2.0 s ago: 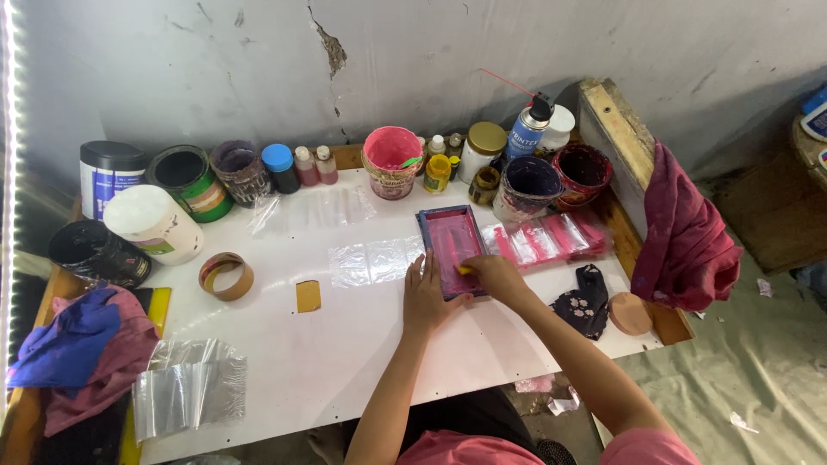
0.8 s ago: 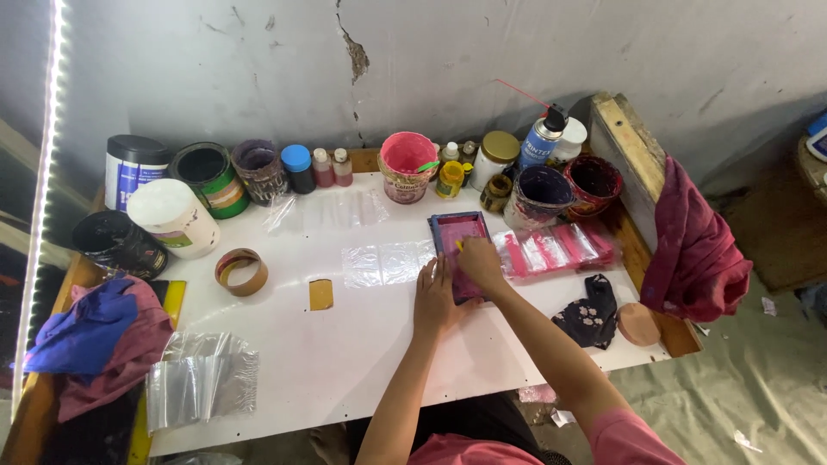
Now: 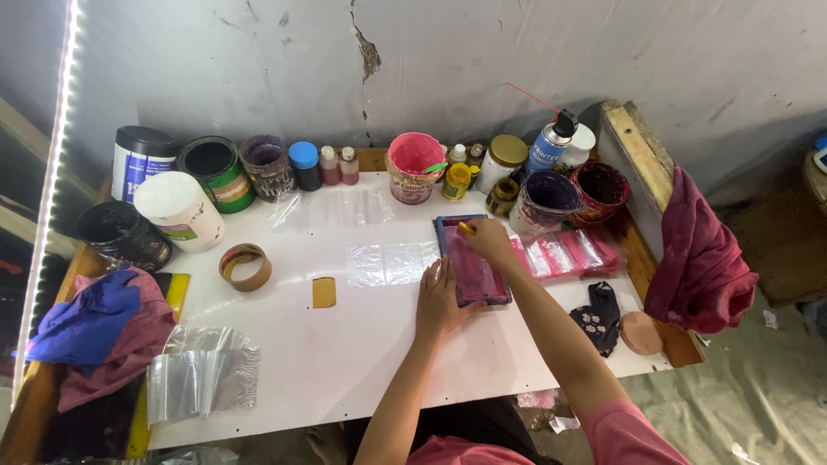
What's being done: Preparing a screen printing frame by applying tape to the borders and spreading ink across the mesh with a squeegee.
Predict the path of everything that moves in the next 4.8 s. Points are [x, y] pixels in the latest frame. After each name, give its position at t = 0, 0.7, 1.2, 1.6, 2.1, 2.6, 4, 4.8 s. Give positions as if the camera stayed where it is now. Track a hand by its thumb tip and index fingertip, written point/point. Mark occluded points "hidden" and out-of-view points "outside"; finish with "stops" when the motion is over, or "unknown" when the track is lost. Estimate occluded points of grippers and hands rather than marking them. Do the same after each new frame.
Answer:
small yellow squeegee: [467, 229] [469, 267] [474, 291] [479, 296] [488, 293] stops
left hand: [487, 308]/[450, 262] [482, 307]/[453, 262] [483, 306]/[452, 261] [486, 320]/[454, 259] [445, 280]/[438, 267] [445, 280]/[440, 270] [455, 280]/[439, 270] [455, 280]/[438, 270]
right hand: [463, 236]/[462, 231] [475, 266]/[466, 266] [481, 290]/[472, 289] [485, 302]/[474, 293] [499, 281]/[506, 280] stops

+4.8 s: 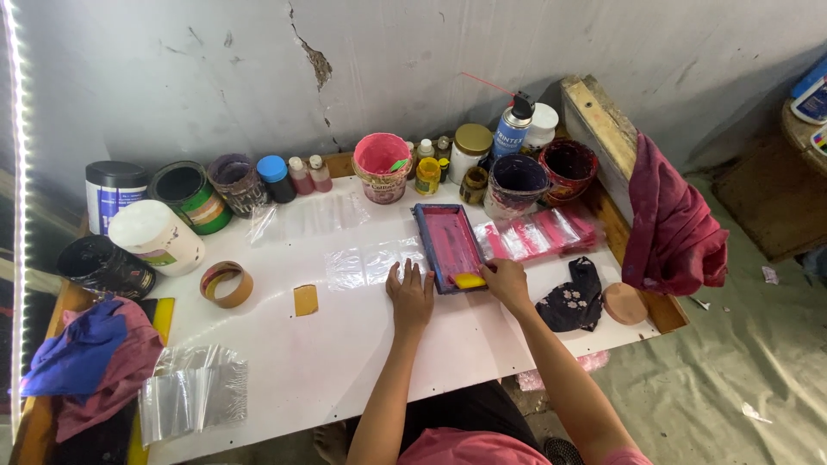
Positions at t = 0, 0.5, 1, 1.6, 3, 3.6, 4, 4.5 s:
small screen printing frame with pink mesh: [450, 247] [438, 245] [398, 264] [414, 248] stops
small yellow squeegee: [468, 280] [454, 283] [411, 304] [421, 285] stops
left hand: [432, 273]/[417, 266] [417, 276]/[411, 259] [378, 299]/[370, 283] [392, 279]/[386, 263] [394, 278]/[387, 264] [393, 278]/[386, 264] [394, 280]/[390, 264] [397, 283]/[392, 266]
right hand: [478, 268]/[482, 266] [468, 267]/[473, 266] [429, 286]/[434, 284] [439, 270]/[446, 268] [457, 261]/[459, 258] [458, 261]/[451, 267] stops

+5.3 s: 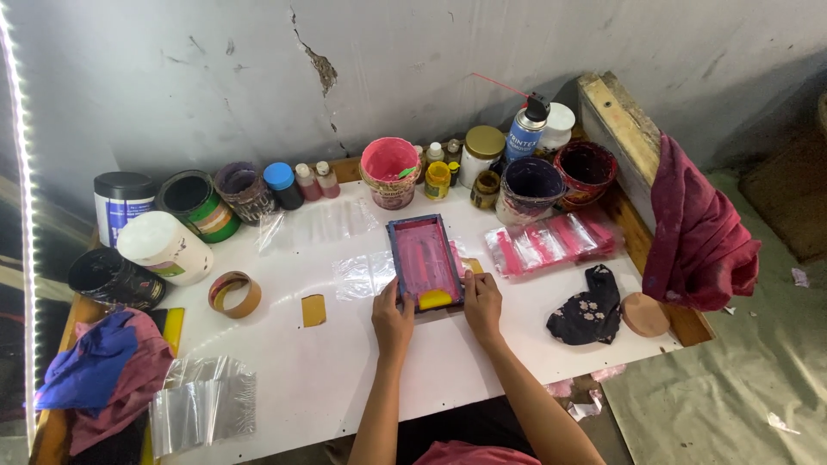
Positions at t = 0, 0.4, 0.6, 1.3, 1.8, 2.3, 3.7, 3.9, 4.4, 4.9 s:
small yellow squeegee: [434, 298] [435, 298] [433, 299] [432, 294] [426, 276] [425, 246] [426, 265] [419, 239] [425, 279] [435, 249]
left hand: [406, 294]/[398, 277] [405, 294]/[398, 277] [396, 292]/[390, 275] [389, 290]/[385, 275] [415, 296]/[396, 270] [452, 313]/[397, 268] stops
right hand: [467, 271]/[460, 281] [468, 271]/[460, 280] [476, 273]/[469, 274] [438, 299]/[431, 291] [426, 289]/[420, 278] [422, 255]/[423, 245] [431, 273]/[424, 274] [425, 242]/[418, 243] [430, 283]/[431, 283] [426, 255]/[437, 258]

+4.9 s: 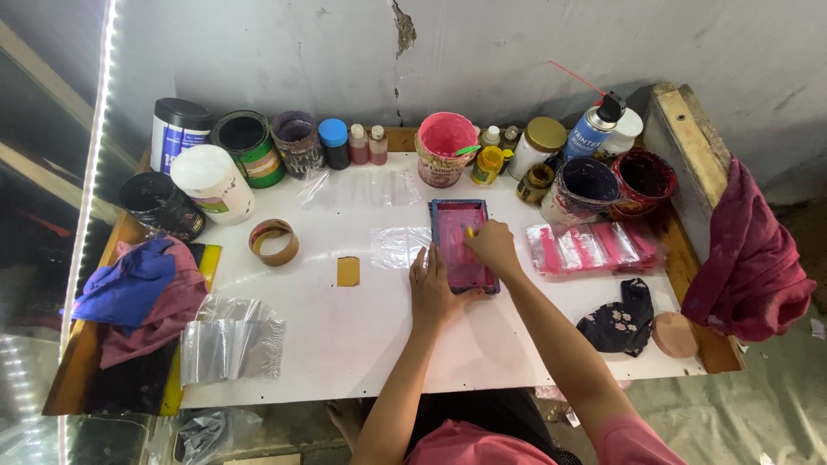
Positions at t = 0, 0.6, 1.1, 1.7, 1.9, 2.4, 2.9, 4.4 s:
small yellow squeegee: [472, 234] [464, 223] [460, 221] [454, 218] [452, 221] [458, 235] [462, 273] [472, 242]
right hand: [462, 237]/[472, 243] [460, 225]/[471, 230] [464, 222]/[469, 226] [454, 220]/[464, 226] [455, 227]/[460, 229] [464, 236]/[457, 235] [469, 277]/[460, 275] [465, 246]/[471, 251]

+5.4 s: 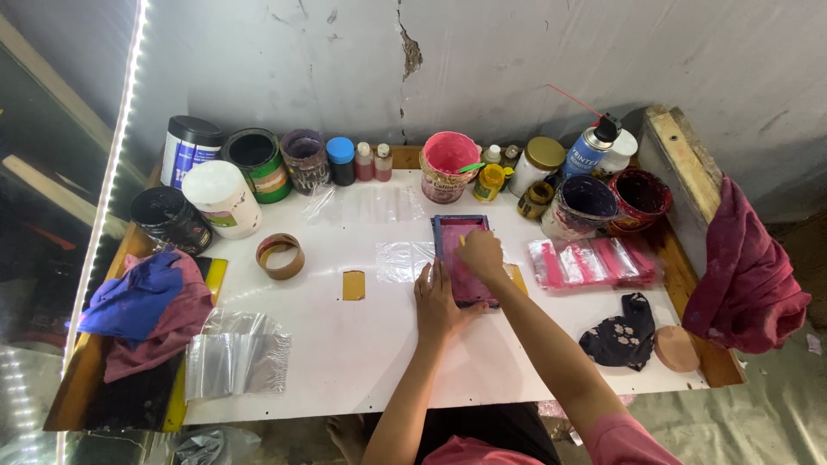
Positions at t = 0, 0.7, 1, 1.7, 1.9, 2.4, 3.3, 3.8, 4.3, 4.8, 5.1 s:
small yellow squeegee: [463, 240] [458, 228] [457, 245] [465, 290] [467, 246] [461, 255] [463, 238] [470, 278] [477, 254] [460, 255] [460, 251]
right hand: [459, 245]/[469, 250] [461, 232]/[460, 232] [462, 249]/[456, 245] [464, 295]/[460, 287] [468, 250]/[462, 246] [470, 259]/[457, 256] [470, 241]/[462, 237] [479, 282]/[466, 279] [473, 257]/[479, 261] [455, 254]/[464, 263] [460, 250]/[464, 255]

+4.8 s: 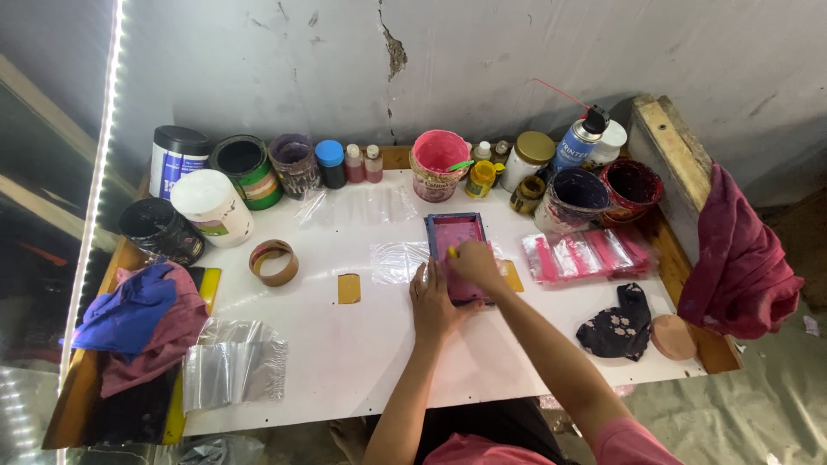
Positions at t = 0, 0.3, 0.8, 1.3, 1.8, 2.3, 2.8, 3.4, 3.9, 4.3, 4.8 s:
small yellow squeegee: [454, 254] [454, 251] [447, 240] [442, 237] [449, 228] [453, 250] [458, 284] [457, 249] [463, 291] [452, 240] [454, 267]
right hand: [448, 253]/[457, 262] [453, 249]/[457, 255] [451, 243]/[454, 248] [443, 246]/[449, 245] [455, 234]/[454, 231] [462, 252]/[450, 249] [470, 302]/[457, 286] [463, 251]/[455, 247] [469, 299]/[460, 290] [456, 241]/[450, 236] [462, 268]/[451, 266]

